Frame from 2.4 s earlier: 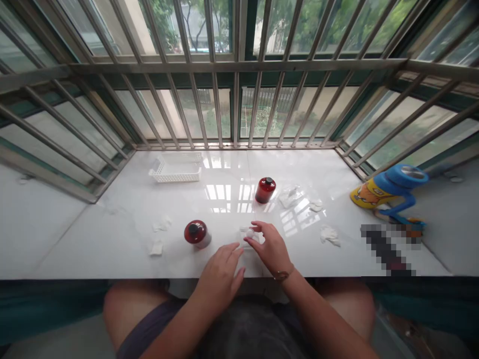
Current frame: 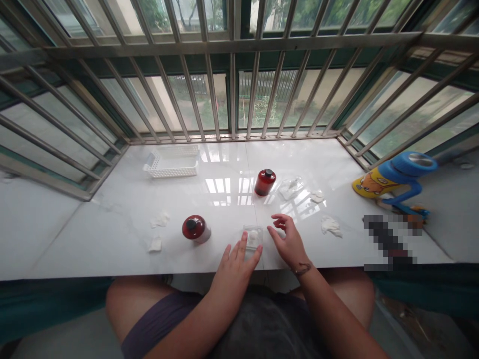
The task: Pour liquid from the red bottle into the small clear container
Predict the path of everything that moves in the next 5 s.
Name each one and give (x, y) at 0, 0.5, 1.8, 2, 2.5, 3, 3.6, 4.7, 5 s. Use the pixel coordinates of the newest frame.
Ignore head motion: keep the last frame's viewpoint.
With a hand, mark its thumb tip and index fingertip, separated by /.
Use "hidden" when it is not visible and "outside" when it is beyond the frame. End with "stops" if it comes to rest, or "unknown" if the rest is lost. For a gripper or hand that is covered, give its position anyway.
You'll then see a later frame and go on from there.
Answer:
right hand: (271, 228)/(274, 218) (260, 237)/(265, 220) (263, 243)/(269, 223) (264, 243)/(269, 225) (262, 245)/(269, 221) (261, 243)/(268, 224) (262, 245)/(270, 220) (263, 244)/(266, 228) (261, 245)/(266, 223)

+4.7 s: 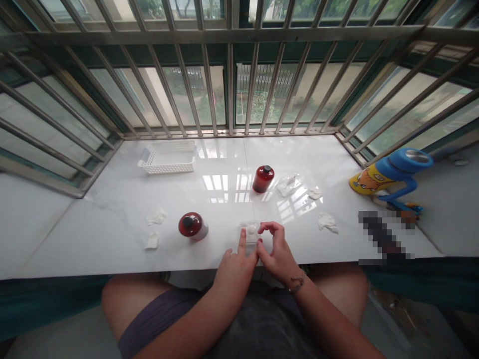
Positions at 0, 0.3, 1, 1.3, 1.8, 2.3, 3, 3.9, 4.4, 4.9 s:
red bottle with white label: (192, 226) (192, 226) (192, 226) (192, 226) (192, 226) (192, 226) (192, 226) (207, 244) (228, 266) (231, 270)
small translucent white stopper: (252, 230) (252, 230) (258, 227) (267, 227) (263, 233) (303, 218) (312, 200) (313, 204) stops
black bottle cap: (188, 222) (188, 222) (188, 222) (188, 222) (188, 222) (188, 222) (188, 222) (210, 240) (237, 262) (239, 267)
left hand: (246, 258)/(258, 241) (246, 257)/(258, 241) (243, 259)/(260, 238) (243, 260)/(260, 239) (243, 259)/(259, 239) (246, 269)/(256, 240) (180, 286)/(187, 264) (219, 248)/(207, 228) (232, 272)/(231, 250) (234, 275)/(232, 251)
right hand: (260, 241)/(264, 225) (259, 242)/(263, 220) (258, 232)/(267, 216) (264, 234)/(276, 216) (262, 237)/(271, 222) (298, 220)/(306, 209) (318, 207)/(310, 197) (262, 242)/(261, 233) (232, 262)/(236, 263) (238, 277)/(236, 258)

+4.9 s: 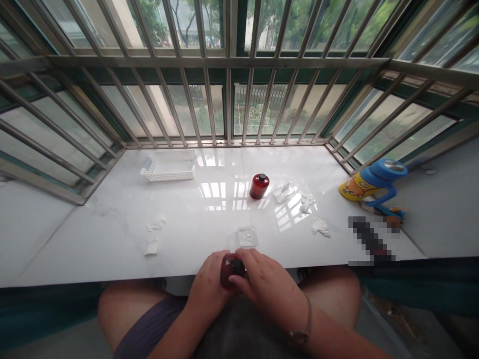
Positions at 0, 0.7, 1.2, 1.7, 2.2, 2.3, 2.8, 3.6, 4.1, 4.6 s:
red bottle with white label: (231, 271) (234, 275) (236, 276) (237, 274) (236, 274) (235, 274) (235, 274) (232, 272) (232, 271) (248, 279)
black bottle cap: (238, 267) (242, 270) (244, 271) (246, 268) (244, 270) (244, 271) (243, 269) (284, 224) stops
left hand: (233, 278)/(230, 254) (233, 280)/(235, 257) (235, 286)/(239, 261) (237, 283)/(236, 257) (238, 282)/(236, 257) (238, 281)/(236, 257) (237, 282)/(236, 257) (236, 280)/(230, 255) (237, 279)/(228, 253) (260, 296)/(250, 251)
right hand: (237, 279)/(234, 260) (243, 282)/(241, 275) (247, 287)/(241, 287) (243, 282)/(242, 265) (246, 280)/(240, 269) (247, 280)/(238, 270) (246, 281)/(239, 282) (282, 226)/(280, 221) (285, 225)/(287, 223) (260, 257)/(249, 252)

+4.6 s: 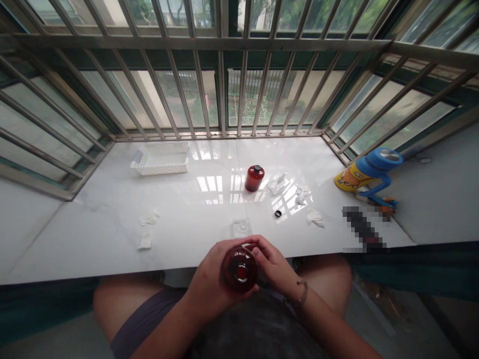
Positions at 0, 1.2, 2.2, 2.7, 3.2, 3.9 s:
red bottle with white label: (239, 271) (257, 263) (272, 237) (267, 238) (268, 237) (272, 235)
small clear square container: (241, 229) (241, 229) (233, 239) (231, 243) stops
left hand: (252, 286)/(242, 243) (261, 300)/(248, 235) (240, 251)/(229, 223) (239, 256)/(231, 229) stops
right hand: (252, 249)/(242, 244) (262, 236)/(246, 246) (283, 223)/(276, 225) (279, 223)/(273, 224) (279, 222)/(276, 222) (279, 221)/(279, 220)

